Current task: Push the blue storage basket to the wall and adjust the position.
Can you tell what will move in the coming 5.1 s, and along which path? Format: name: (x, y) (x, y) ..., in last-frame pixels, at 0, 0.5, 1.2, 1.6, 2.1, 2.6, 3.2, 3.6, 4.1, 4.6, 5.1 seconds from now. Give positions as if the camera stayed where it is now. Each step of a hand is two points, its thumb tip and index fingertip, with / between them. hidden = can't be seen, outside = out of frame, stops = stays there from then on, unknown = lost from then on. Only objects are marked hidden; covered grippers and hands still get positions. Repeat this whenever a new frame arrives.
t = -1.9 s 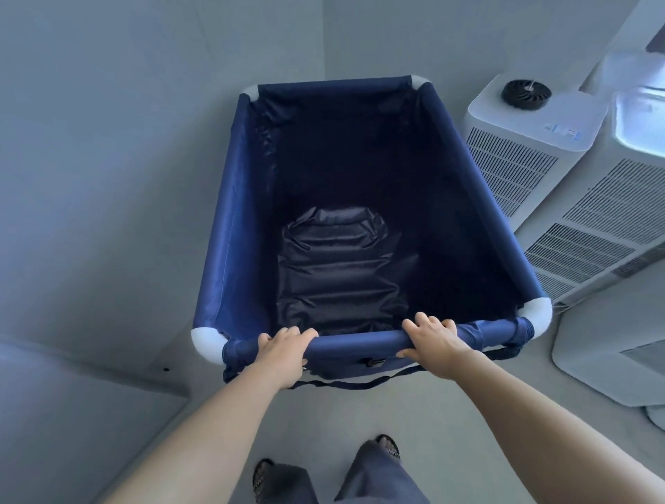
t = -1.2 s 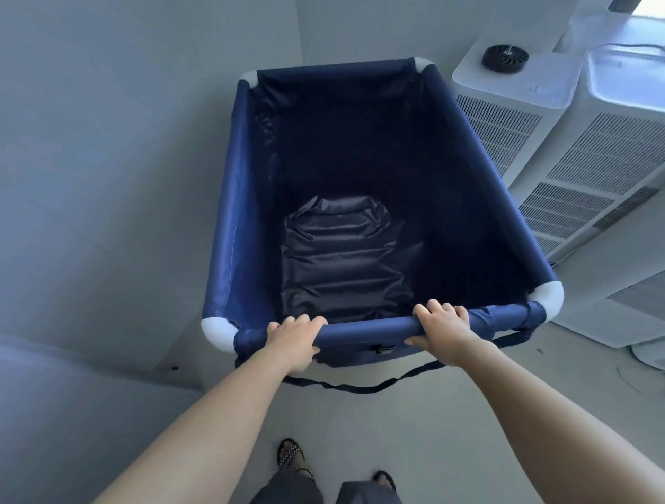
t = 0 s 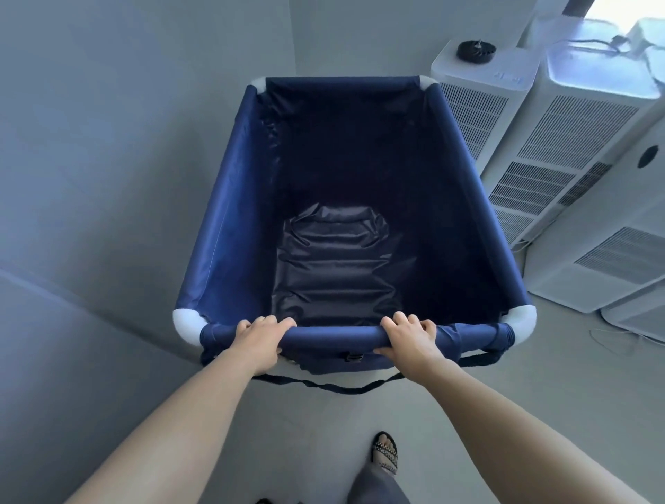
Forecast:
blue fabric storage basket cart: (348, 211) (312, 230) (325, 191) (321, 168) (315, 147) (311, 120) (318, 106) (313, 109) (280, 117) (254, 128) (249, 146)
left hand: (277, 337)/(292, 325) (231, 356)/(247, 344) (251, 308)/(262, 299) (261, 282)/(276, 274) (265, 252)/(278, 245) (264, 212)/(275, 206) (279, 196)/(283, 184) (273, 195)/(283, 188) (220, 202)/(230, 197) (199, 214)/(210, 207) (195, 243)/(197, 228)
right hand: (373, 342)/(384, 327) (327, 371)/(342, 353) (335, 315)/(348, 304) (346, 278)/(356, 267) (342, 248)/(351, 238) (332, 213)/(342, 205) (329, 196)/(338, 189) (332, 200)/(339, 192) (275, 214)/(285, 207) (261, 227)/(273, 218) (260, 254)/(271, 243)

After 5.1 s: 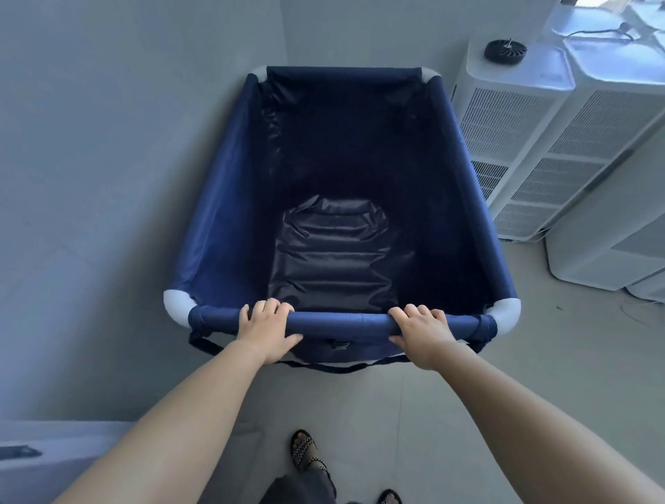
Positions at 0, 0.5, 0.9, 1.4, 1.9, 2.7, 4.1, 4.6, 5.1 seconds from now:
blue fabric storage basket cart: (343, 202) (353, 249) (351, 253) (349, 238) (354, 233) (320, 225) (294, 221) (310, 201) (323, 167)
left hand: (301, 330)/(291, 308) (285, 401)/(291, 369) (253, 403)/(285, 366) (269, 369)/(267, 351) (270, 353)/(267, 335) (239, 347)/(244, 335) (235, 346)/(243, 326) (242, 315)/(248, 299) (258, 279)/(262, 264)
right hand: (388, 331)/(390, 312) (396, 401)/(408, 382) (391, 410)/(403, 393) (374, 394)/(389, 377) (368, 387)/(375, 374) (348, 368)/(353, 351) (325, 362)/(344, 347) (325, 334)/(342, 323) (333, 291)/(348, 281)

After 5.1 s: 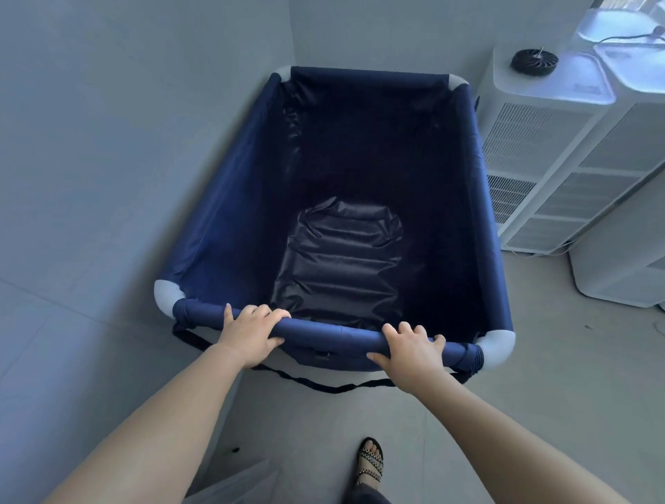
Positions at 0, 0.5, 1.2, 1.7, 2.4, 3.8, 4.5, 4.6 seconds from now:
blue fabric storage basket cart: (353, 207) (353, 210) (340, 268) (343, 268) (332, 265) (335, 254) (335, 218) (338, 211)
left hand: (283, 334)/(287, 315) (292, 336)/(288, 315) (268, 409)/(270, 382) (274, 431)/(266, 406) (274, 422)/(268, 404) (273, 397)/(275, 362) (278, 340)/(279, 318) (279, 331)/(280, 311)
right hand: (369, 349)/(384, 334) (375, 350)/(375, 328) (360, 435)/(360, 403) (352, 456)/(370, 432) (356, 438)/(373, 417) (375, 421)/(373, 386) (380, 358)/(373, 332) (380, 350)/(374, 325)

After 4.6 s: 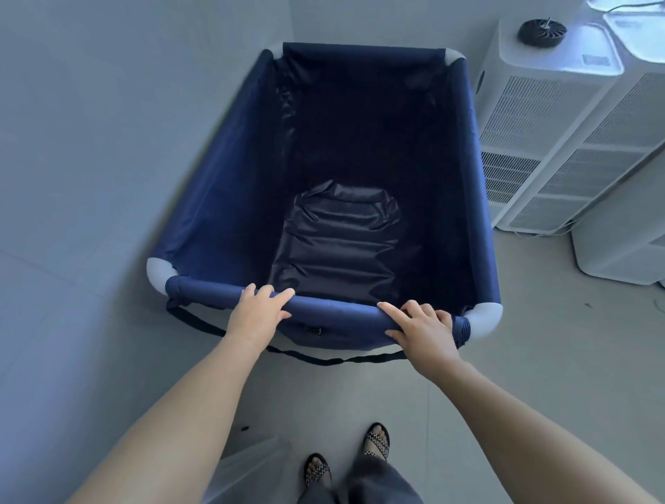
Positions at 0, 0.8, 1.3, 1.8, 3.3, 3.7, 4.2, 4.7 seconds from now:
blue fabric storage basket cart: (345, 186) (351, 142) (344, 128) (345, 121) (345, 116) (344, 116) (344, 116) (350, 114)
left hand: (288, 306)/(289, 287) (305, 251)/(302, 233) (301, 237)/(301, 221) (305, 225)/(302, 213) (309, 215)/(300, 216) (311, 219)/(301, 214) (310, 218)/(305, 209) (307, 218)/(308, 209)
right hand: (388, 323)/(382, 299) (390, 264)/(386, 246) (381, 246)/(380, 229) (379, 234)/(382, 223) (373, 230)/(384, 224) stops

